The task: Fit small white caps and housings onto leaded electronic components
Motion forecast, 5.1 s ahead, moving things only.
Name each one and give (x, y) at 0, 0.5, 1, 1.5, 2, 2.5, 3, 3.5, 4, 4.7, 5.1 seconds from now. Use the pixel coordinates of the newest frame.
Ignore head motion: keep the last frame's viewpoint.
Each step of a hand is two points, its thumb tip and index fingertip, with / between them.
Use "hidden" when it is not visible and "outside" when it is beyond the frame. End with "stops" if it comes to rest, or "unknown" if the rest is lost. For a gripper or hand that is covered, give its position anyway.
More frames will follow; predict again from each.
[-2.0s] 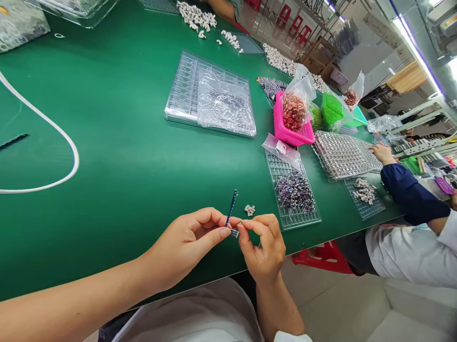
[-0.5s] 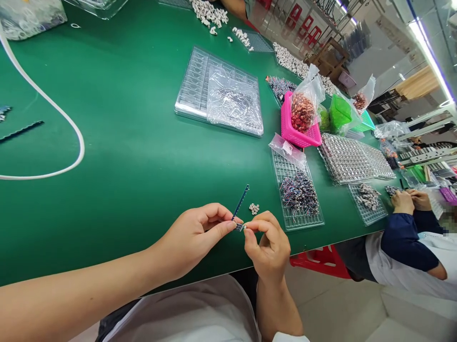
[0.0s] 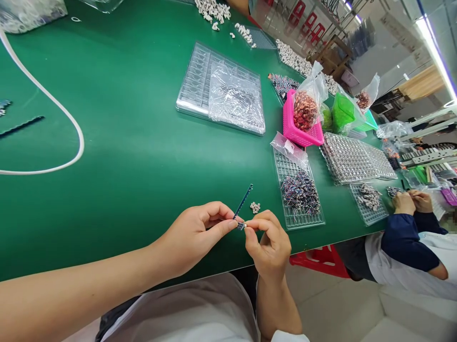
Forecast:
thin dark blue strip: (243, 201) (244, 203) (243, 202) (248, 213) (247, 214) (247, 214) (250, 213) (255, 227) (249, 201) stops
bunch of small leaded components: (241, 226) (241, 226) (239, 231) (238, 244) (235, 244) (236, 245) (242, 230) (241, 245) (240, 225) (238, 221) (239, 221)
left hand: (240, 220)/(234, 228) (240, 220)/(234, 227) (239, 224)/(233, 232) (238, 234)/(232, 246) (237, 236)/(230, 248) (238, 233)/(230, 245) (239, 229)/(237, 230) (238, 237)/(231, 249) (240, 220)/(232, 229) (238, 216)/(231, 225) (239, 218)/(231, 225)
right hand: (248, 228)/(246, 229) (248, 228)/(245, 229) (246, 230)/(244, 231) (241, 243)/(240, 242) (240, 240)/(238, 244) (238, 240)/(238, 244) (248, 233)/(246, 233) (248, 243)/(245, 242) (309, 191)/(304, 190) (260, 216)/(255, 214) (258, 212)/(253, 214)

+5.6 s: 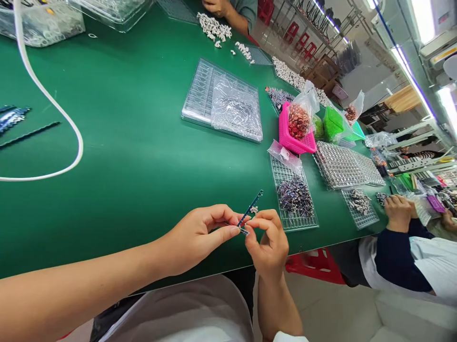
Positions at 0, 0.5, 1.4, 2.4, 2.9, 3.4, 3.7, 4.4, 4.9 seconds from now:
thin dark blue strip: (250, 208) (250, 210) (253, 217) (247, 201) (248, 201) (249, 202) (249, 203) (250, 211) (249, 212)
bunch of small leaded components: (243, 232) (245, 233) (245, 235) (242, 225) (243, 225) (242, 226) (243, 229) (240, 240) (239, 241)
left hand: (241, 227)/(236, 232) (244, 230)/(237, 235) (241, 232)/(239, 238) (243, 219)/(237, 226) (242, 219)/(238, 226) (242, 220)/(237, 227) (243, 225)/(236, 231) (240, 233)/(233, 243) (237, 234)/(232, 244)
right hand: (251, 227)/(249, 226) (251, 225)/(251, 225) (251, 225)/(251, 224) (250, 228)/(250, 228) (250, 228)/(249, 228) (250, 229)/(248, 229) (249, 229)/(248, 232) (241, 240)/(239, 239) (240, 240)/(239, 240)

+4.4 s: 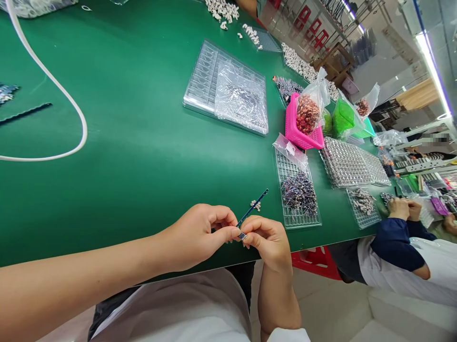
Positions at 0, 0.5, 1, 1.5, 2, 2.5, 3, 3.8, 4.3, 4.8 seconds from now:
thin dark blue strip: (253, 207) (252, 208) (251, 208) (253, 205) (256, 205) (253, 207) (257, 214) (253, 199) (248, 192) (247, 185)
bunch of small leaded components: (241, 237) (241, 237) (239, 235) (242, 233) (244, 226) (241, 224) (242, 235) (244, 223) (242, 216) (243, 212)
left hand: (242, 230)/(234, 239) (239, 230)/(233, 240) (237, 229)/(231, 239) (242, 228)/(236, 236) (243, 223)/(237, 230) (242, 222)/(236, 229) (241, 230)/(230, 243) (245, 220)/(233, 228) (242, 215)/(234, 220) (242, 212)/(235, 217)
right hand: (243, 236)/(241, 235) (241, 237)/(241, 236) (239, 234)/(239, 234) (242, 233)/(242, 232) (247, 230)/(247, 226) (247, 229)/(245, 229) (247, 241)/(245, 237) (307, 204)/(302, 202) (279, 214)/(273, 210) (264, 214)/(258, 213)

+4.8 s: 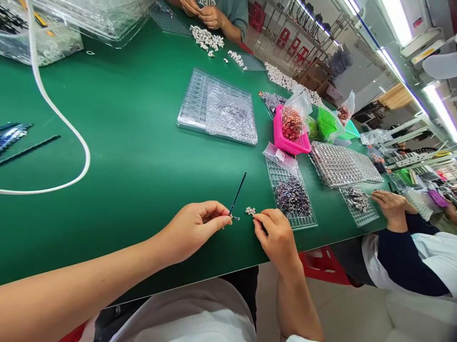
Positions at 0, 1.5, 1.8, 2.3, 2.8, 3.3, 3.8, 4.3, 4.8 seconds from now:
thin dark blue strip: (238, 193) (243, 211) (243, 210) (243, 204) (245, 204) (248, 207) (250, 207) (245, 205) (245, 205)
bunch of small leaded components: (236, 219) (241, 233) (240, 232) (238, 227) (237, 227) (237, 229) (237, 232) stops
small white cap: (253, 216) (246, 225) (245, 224) (242, 229) (241, 230) (241, 231) (240, 233) (241, 234) hidden
left hand: (234, 218)/(229, 224) (239, 229)/(235, 237) (237, 228)/(235, 237) (237, 222)/(234, 231) (236, 223)/(234, 232) (236, 225)/(236, 230) (236, 227)/(233, 233) (237, 231)/(233, 237) (237, 230)/(229, 237)
right hand: (258, 219)/(253, 219) (246, 228)/(248, 227) (247, 227)/(248, 228) (245, 232)/(244, 233) (245, 232)/(243, 233) (244, 233)/(243, 234) (242, 235)/(241, 236) stops

